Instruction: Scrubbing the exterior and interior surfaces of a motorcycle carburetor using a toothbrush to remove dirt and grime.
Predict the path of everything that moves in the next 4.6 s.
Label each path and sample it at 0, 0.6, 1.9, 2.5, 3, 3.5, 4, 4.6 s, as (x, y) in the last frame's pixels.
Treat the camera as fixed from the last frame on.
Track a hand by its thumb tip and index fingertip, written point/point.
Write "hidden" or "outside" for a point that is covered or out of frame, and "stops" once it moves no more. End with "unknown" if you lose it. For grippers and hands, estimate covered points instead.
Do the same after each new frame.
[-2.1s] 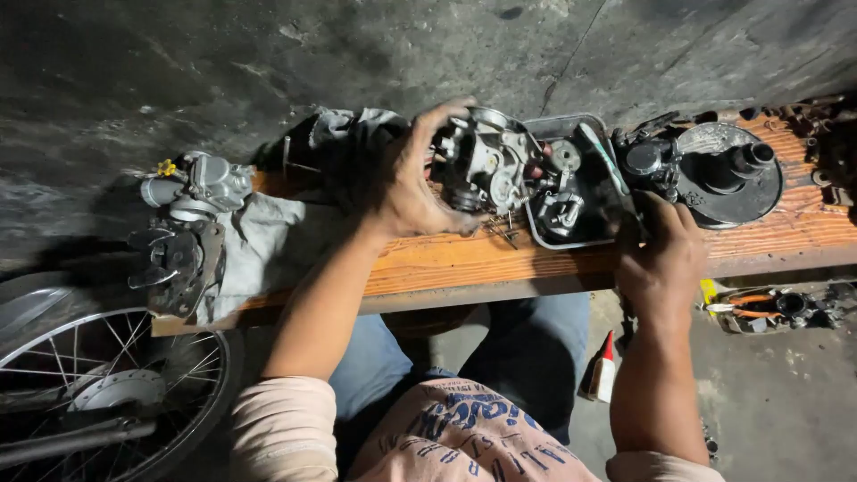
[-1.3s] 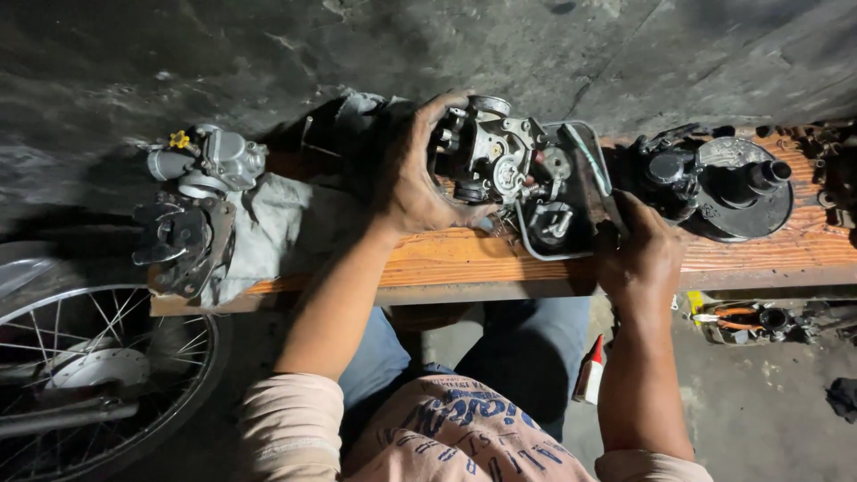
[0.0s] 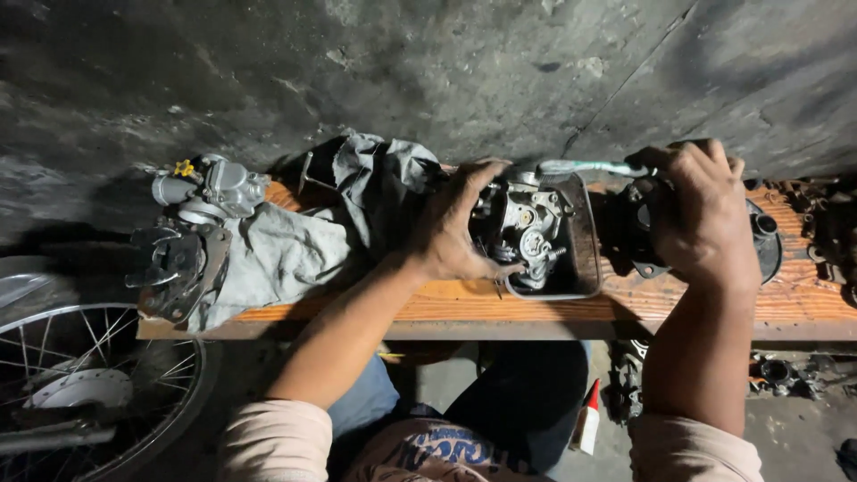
green and white toothbrush: (603, 167) (569, 180) (593, 189) (576, 190) (609, 183) (602, 182) (583, 186) (591, 183)
left hand: (520, 267)/(500, 167) (522, 279)/(515, 173) (525, 287)/(520, 179) (527, 279)/(521, 180) (530, 273)/(522, 179) (523, 267)/(514, 174) (537, 282)/(522, 182) (532, 275)/(507, 172)
right hand: (671, 199)/(640, 161) (594, 185)/(599, 170) (617, 187)/(618, 181) (596, 190)/(609, 173) (631, 186)/(644, 170) (623, 176)/(633, 176) (593, 184)/(600, 177) (607, 182)/(606, 171)

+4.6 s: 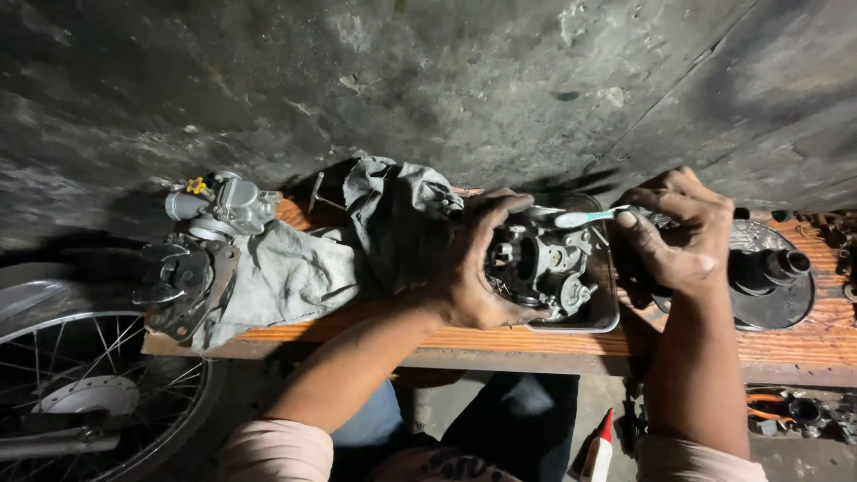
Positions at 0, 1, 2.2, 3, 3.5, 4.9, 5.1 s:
silver carburetor body with open round chamber: (538, 268) (554, 257) (535, 241) (531, 237) (548, 258) (554, 274) (558, 277)
green and white toothbrush: (609, 214) (627, 290) (614, 226) (604, 228) (660, 211) (662, 218) (604, 235)
left hand: (545, 312)/(521, 203) (540, 290)/(546, 201) (532, 289)/(512, 184) (528, 286)/(504, 186) (539, 302)/(535, 208) (529, 322)/(544, 223) (529, 322)/(549, 228)
right hand: (627, 214)/(626, 202) (603, 233)/(610, 242) (602, 230)/(632, 221) (591, 231)/(621, 225) (693, 212)/(720, 238) (688, 208)/(726, 235) (631, 226)/(665, 236)

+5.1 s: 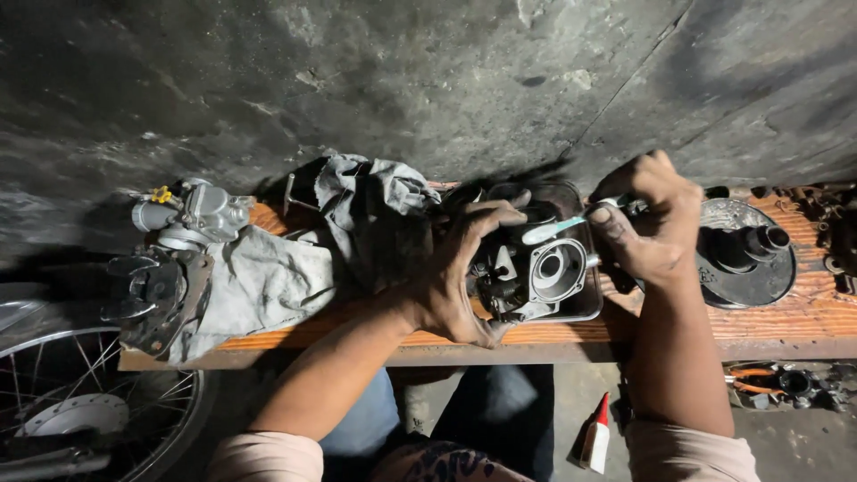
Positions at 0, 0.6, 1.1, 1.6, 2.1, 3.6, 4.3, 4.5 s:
silver carburetor body with open round chamber: (532, 268) (512, 248) (489, 242) (474, 228) (470, 228) (461, 217) (475, 230) (482, 232)
green and white toothbrush: (578, 222) (604, 195) (586, 189) (573, 198) (594, 203) (575, 225) stops
left hand: (506, 315)/(519, 219) (492, 302)/(506, 198) (399, 270)/(422, 209) (374, 271)/(410, 220) (359, 259)/(407, 221) (405, 201)/(471, 187) (435, 226)/(448, 215) (438, 240)/(437, 229)
right hand: (604, 212)/(639, 220) (626, 184)/(623, 197) (603, 174)/(607, 194) (590, 186)/(600, 198) (620, 191)/(670, 206) (607, 226)/(621, 198) (567, 239)/(585, 219) (568, 234)/(586, 214)

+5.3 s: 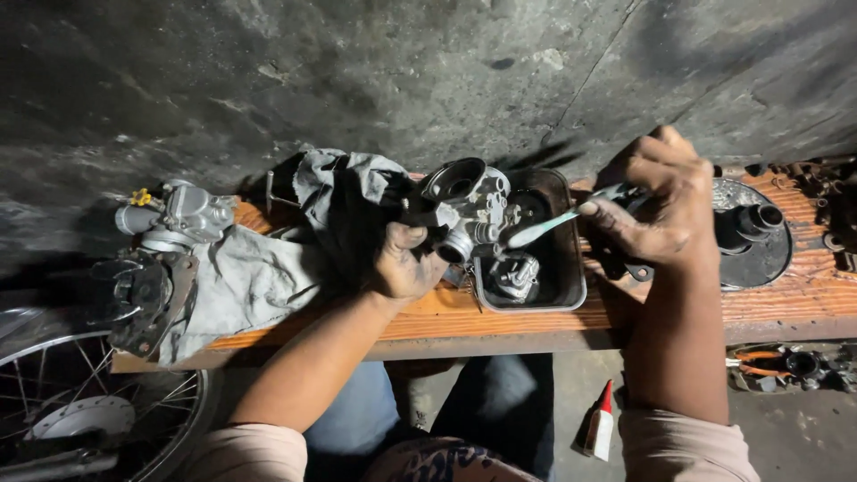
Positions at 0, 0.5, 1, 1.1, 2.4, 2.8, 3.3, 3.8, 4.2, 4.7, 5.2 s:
silver carburetor body with open round chamber: (462, 210) (455, 217) (457, 208) (452, 207) (469, 206) (463, 198) (459, 195) (456, 192) (457, 195) stops
green and white toothbrush: (565, 217) (556, 211) (555, 219) (567, 203) (596, 205) (558, 218) (551, 213) (533, 224) (554, 211) (573, 216) (586, 211)
left hand: (422, 233)/(443, 195) (419, 238)/(430, 202) (419, 237)/(440, 202) (416, 234)/(440, 200) (446, 231)/(443, 180) (444, 218)/(435, 177) (439, 213)/(438, 175) (429, 209)/(432, 203) (432, 213)/(438, 172) (437, 215)/(437, 175) (443, 218)/(440, 177)
right hand: (585, 204)/(633, 207) (584, 197)/(598, 193) (571, 208)/(620, 207) (598, 194)/(648, 202) (637, 210)/(659, 169) (593, 214)/(620, 187) (588, 215)/(597, 176) (532, 218)/(564, 198) (538, 214)/(567, 194) (610, 210)/(648, 196) (619, 208)/(669, 188)

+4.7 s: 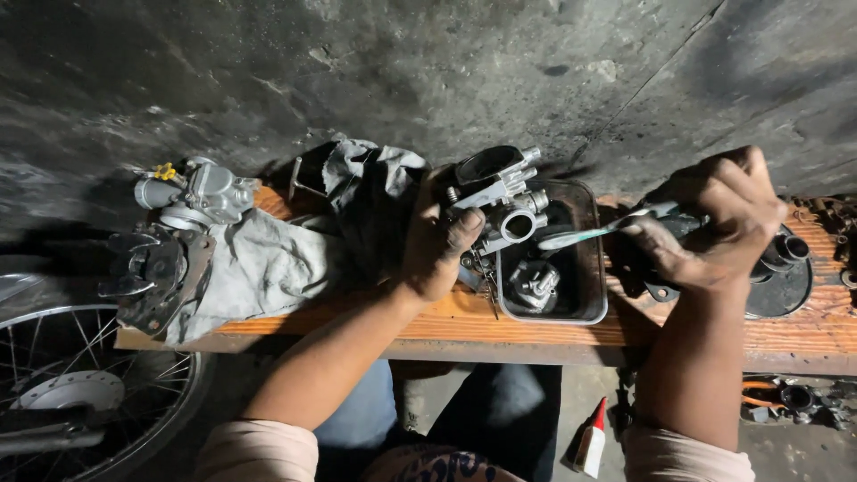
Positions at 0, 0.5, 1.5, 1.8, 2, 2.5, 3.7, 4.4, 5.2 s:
silver carburetor body with open round chamber: (498, 201) (499, 200) (494, 198) (500, 203) (499, 208) (509, 216) stops
green and white toothbrush: (603, 230) (615, 226) (597, 220) (609, 204) (592, 215) (596, 232) (616, 228) (599, 221) (615, 209)
left hand: (475, 217)/(472, 176) (480, 221)/(474, 179) (477, 230)/(454, 170) (487, 237)/(463, 174) (491, 245)/(464, 173) (509, 260)/(476, 177) (512, 273)/(470, 180) (514, 279)/(474, 185) (510, 268)/(473, 177)
right hand: (644, 228)/(682, 217) (651, 226)/(703, 211) (623, 206)/(678, 225) (650, 195)/(698, 213) (616, 200)/(680, 223) (632, 215)/(669, 227) (653, 212)/(676, 213) (628, 210)/(658, 213) (655, 200)/(723, 221)

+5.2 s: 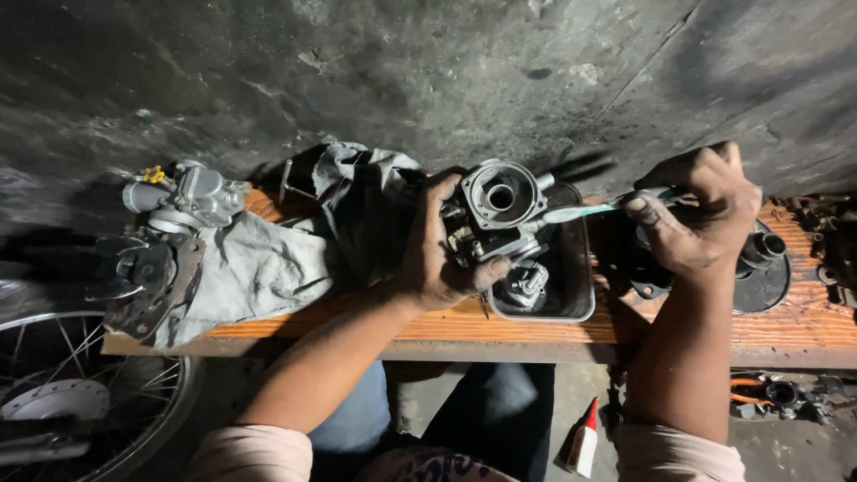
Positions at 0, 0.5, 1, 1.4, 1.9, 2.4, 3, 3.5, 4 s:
silver carburetor body with open round chamber: (498, 217) (486, 199) (489, 204) (480, 199) (491, 204) (483, 200) (489, 204) (495, 212) (500, 218)
green and white toothbrush: (600, 208) (590, 220) (587, 215) (551, 235) (559, 227) (587, 201) (591, 214) (568, 234) (575, 226)
left hand: (499, 265)/(461, 178) (478, 238)/(451, 166) (477, 239)/(453, 170) (448, 223)/(445, 164) (449, 195)/(455, 162) (423, 172)/(450, 142) (442, 184)/(459, 148) (454, 189)/(469, 158) (460, 196)/(480, 162)
right hand: (637, 198)/(702, 218) (610, 209)/(669, 224) (613, 205)/(642, 212) (550, 233)/(585, 211) (558, 238)/(575, 218) (632, 198)/(634, 196) (597, 209)/(634, 213) (588, 225)/(614, 221) (601, 231)/(650, 226)

